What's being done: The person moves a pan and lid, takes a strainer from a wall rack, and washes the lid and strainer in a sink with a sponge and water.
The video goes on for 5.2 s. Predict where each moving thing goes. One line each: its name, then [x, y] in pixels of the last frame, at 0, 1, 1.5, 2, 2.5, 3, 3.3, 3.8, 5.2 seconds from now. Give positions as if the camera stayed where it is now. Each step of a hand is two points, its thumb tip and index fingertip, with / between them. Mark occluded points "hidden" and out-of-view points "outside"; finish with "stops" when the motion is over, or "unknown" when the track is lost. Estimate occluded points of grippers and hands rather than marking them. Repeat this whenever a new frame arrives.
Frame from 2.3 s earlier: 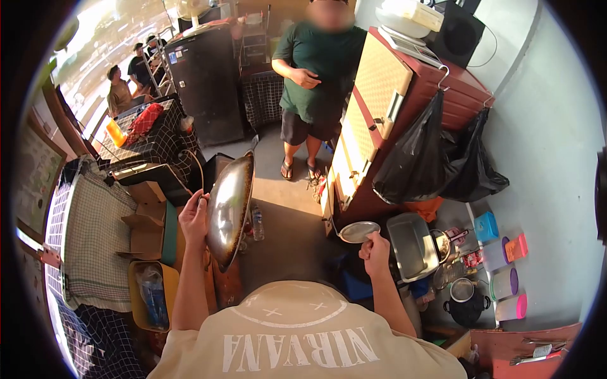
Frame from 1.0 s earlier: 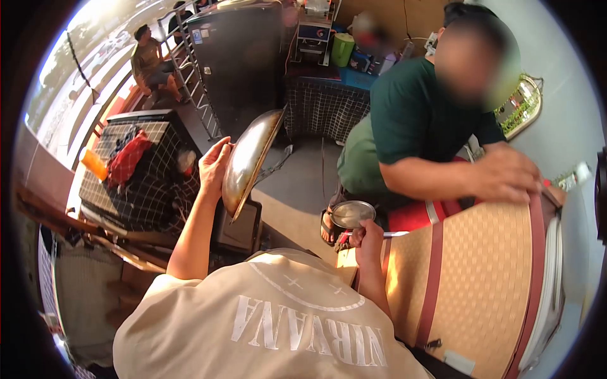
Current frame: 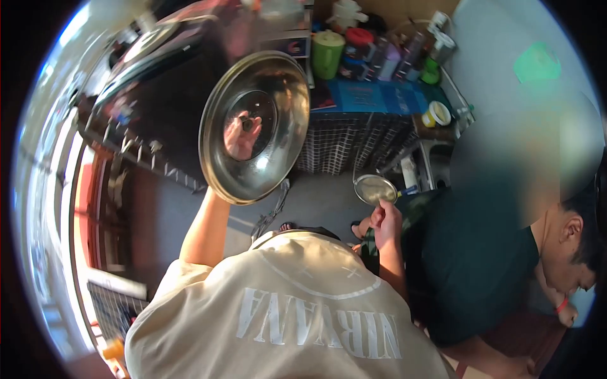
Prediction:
steel pan lid with glass centre: [254, 127] [428, 64] [465, 92] [475, 157] [471, 187] [468, 176] [464, 174] [458, 176] [445, 187]
small metal mesh strainer: [376, 189] [424, 166] [438, 184] hidden hidden hidden hidden hidden [465, 185]
pale yellow sponge: hidden hidden hidden [442, 112] [442, 112] [438, 114] [443, 112] [475, 158] [450, 174]
left hand: [236, 120]/[245, 115] [423, 50]/[428, 54] [466, 75]/[469, 79] [487, 149]/[489, 148] [477, 154]/[478, 149] [439, 117]/[440, 115] [443, 109]/[443, 109] [471, 153]/[475, 157] [451, 177]/[452, 174]
right hand: [384, 200]/[383, 214] [430, 159]/[425, 163] [451, 181]/[445, 182] [492, 186]/[487, 173] [485, 212]/[480, 206] [485, 196]/[478, 191] [479, 193]/[473, 189] [464, 187]/[459, 187] [448, 206]/[443, 204]

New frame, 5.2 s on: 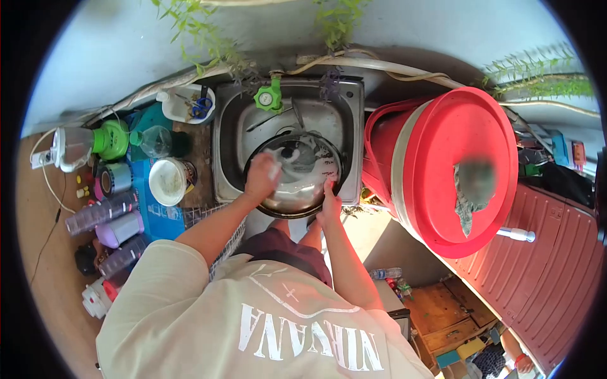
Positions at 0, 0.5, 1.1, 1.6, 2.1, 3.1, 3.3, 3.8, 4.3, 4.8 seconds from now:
steel pan lid with glass centre: [295, 173] [290, 176] [293, 176] [287, 171] [291, 173] [291, 172] [291, 171] [282, 165] [247, 159] [240, 177]
pale yellow sponge: [274, 171] [332, 176] [288, 137] [320, 166] [301, 178] [335, 176] [300, 186] [257, 172] [211, 158] [232, 155]
left hand: [278, 170]/[274, 165] [330, 191]/[330, 185] [288, 146]/[284, 136] [315, 173]/[317, 167] [301, 194]/[304, 182] [331, 188]/[332, 182] [289, 199]/[298, 189] [221, 160]/[236, 154] [228, 155]/[229, 146] [243, 167]/[243, 159]
right hand: [328, 182]/[323, 184] [344, 185]/[327, 177] [339, 181]/[325, 184] [337, 180]/[323, 184] [342, 182]/[326, 182] [341, 184]/[325, 182] [342, 182]/[324, 186] [331, 179]/[320, 178] [299, 195]/[300, 200] [272, 181]/[277, 182]

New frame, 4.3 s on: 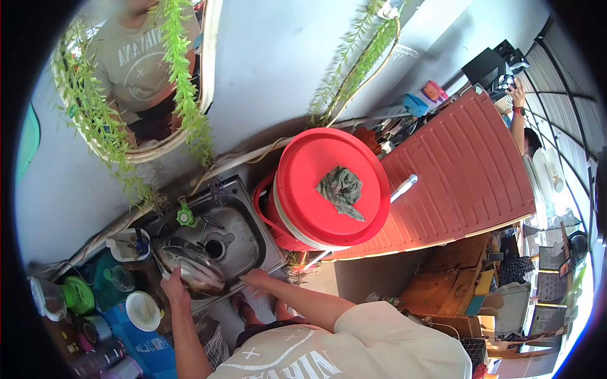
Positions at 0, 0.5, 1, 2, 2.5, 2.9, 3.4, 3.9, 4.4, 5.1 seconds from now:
steel pan lid with glass centre: [191, 265] [192, 273] [188, 274] [190, 286] [207, 282] [224, 263] [225, 266] [227, 261] [217, 263] [225, 257]
pale yellow sponge: [167, 275] [181, 260] [169, 260] [190, 248] [195, 247] [231, 285] [200, 246] [219, 284] [244, 233] [208, 265]
left hand: [177, 267]/[175, 262] [191, 265]/[189, 261] [182, 263]/[179, 262] [195, 248]/[187, 245] [203, 247]/[198, 240] [230, 293]/[231, 286] [207, 257]/[207, 252] [214, 291]/[213, 287] [242, 241]/[236, 233] [207, 271]/[207, 265]
right hand: [239, 276]/[243, 281] [213, 269]/[218, 271] [197, 275]/[207, 273] [212, 280]/[214, 276] [236, 276]/[234, 273] [261, 259]/[259, 257] [260, 264]/[262, 262] [263, 262]/[263, 259] [255, 266]/[257, 263] [260, 257]/[260, 253]

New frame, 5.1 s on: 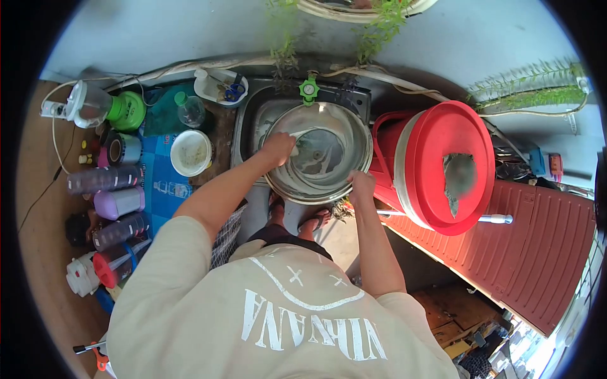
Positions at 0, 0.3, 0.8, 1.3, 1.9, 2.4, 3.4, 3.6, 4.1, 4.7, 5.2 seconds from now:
steel pan lid with glass centre: [317, 153] [310, 154] [305, 157] [304, 162] [307, 165] [319, 162] [323, 150] [320, 147] [317, 144] [304, 151] [308, 152]
pale yellow sponge: [292, 149] [332, 165] [345, 158] [303, 120] [357, 142] [361, 124] [271, 151] [271, 157] [294, 168] [212, 142] [208, 137]
left hand: [287, 153]/[291, 148] [317, 164]/[324, 156] [334, 160]/[341, 152] [297, 129]/[301, 124] [347, 140]/[352, 134] [356, 132]/[361, 118] [273, 156]/[266, 153] [273, 162]/[264, 156] [293, 175]/[288, 161] [206, 149]/[206, 140] [220, 141]/[214, 139]
right hand: [350, 175]/[352, 172] [347, 175]/[350, 171] [341, 179]/[344, 177] [342, 181]/[345, 180] [345, 178]/[346, 174] [357, 176]/[356, 172] [347, 172]/[349, 171] [341, 170]/[345, 166] [328, 167]/[332, 165] [323, 173]/[325, 168] [329, 178]/[330, 174]

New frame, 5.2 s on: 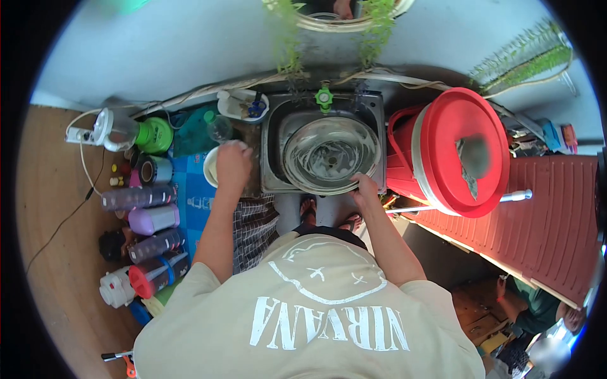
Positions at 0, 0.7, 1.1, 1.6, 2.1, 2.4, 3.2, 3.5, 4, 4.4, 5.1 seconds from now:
steel pan lid with glass centre: [331, 155] [334, 158] [328, 155] [326, 154] [331, 146] [329, 144] [328, 152] [323, 145] [325, 140] [330, 152] [331, 142]
pale yellow sponge: [237, 152] [222, 167] stops
left hand: [251, 151]/[245, 149] [330, 90]/[329, 96] [322, 89]/[325, 93] [334, 129]/[332, 127] [333, 120]/[334, 122] [336, 122]/[339, 121] [304, 130]/[298, 126] [293, 121]/[290, 115] [304, 150]/[293, 144] [293, 155]/[294, 156] [309, 161]/[300, 156]
right hand: [354, 177]/[354, 174] [355, 178]/[356, 176] [350, 174]/[351, 172] [350, 172]/[350, 169] [348, 164]/[347, 162] [348, 160]/[348, 159] [363, 167]/[363, 166] [355, 165]/[354, 164] [346, 168]/[343, 167] [361, 170]/[360, 167] [357, 168]/[355, 161]

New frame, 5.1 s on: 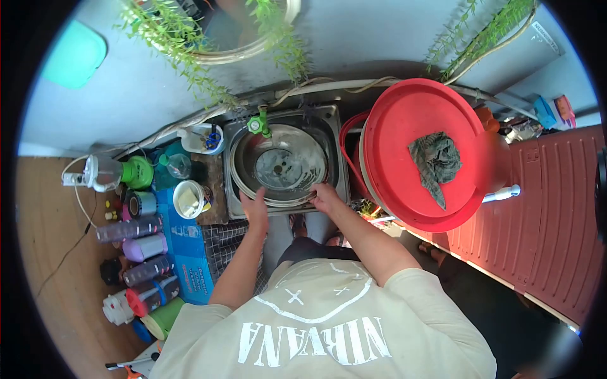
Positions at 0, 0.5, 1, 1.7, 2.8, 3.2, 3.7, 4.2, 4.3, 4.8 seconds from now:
steel pan lid with glass centre: [279, 165] [270, 166] [266, 165] [263, 164] [261, 167] [261, 154] [267, 149] [276, 152] [275, 153] [280, 155]
left hand: [258, 188]/[251, 183] [235, 172]/[236, 163] [249, 182]/[245, 171] [243, 180]/[241, 170] [244, 176]/[243, 165] [248, 176]/[244, 165] [254, 176]/[249, 164] [257, 172]/[255, 162] [257, 171]/[254, 160] [261, 171]/[261, 163]
right hand: [310, 187]/[309, 180] [308, 182]/[305, 174] [289, 153]/[298, 139] [284, 149]/[285, 136] [279, 147]/[287, 138] [284, 182]/[291, 166] [272, 158]/[278, 138] [276, 167]/[287, 150] [272, 171]/[283, 155] [263, 148]/[270, 130]

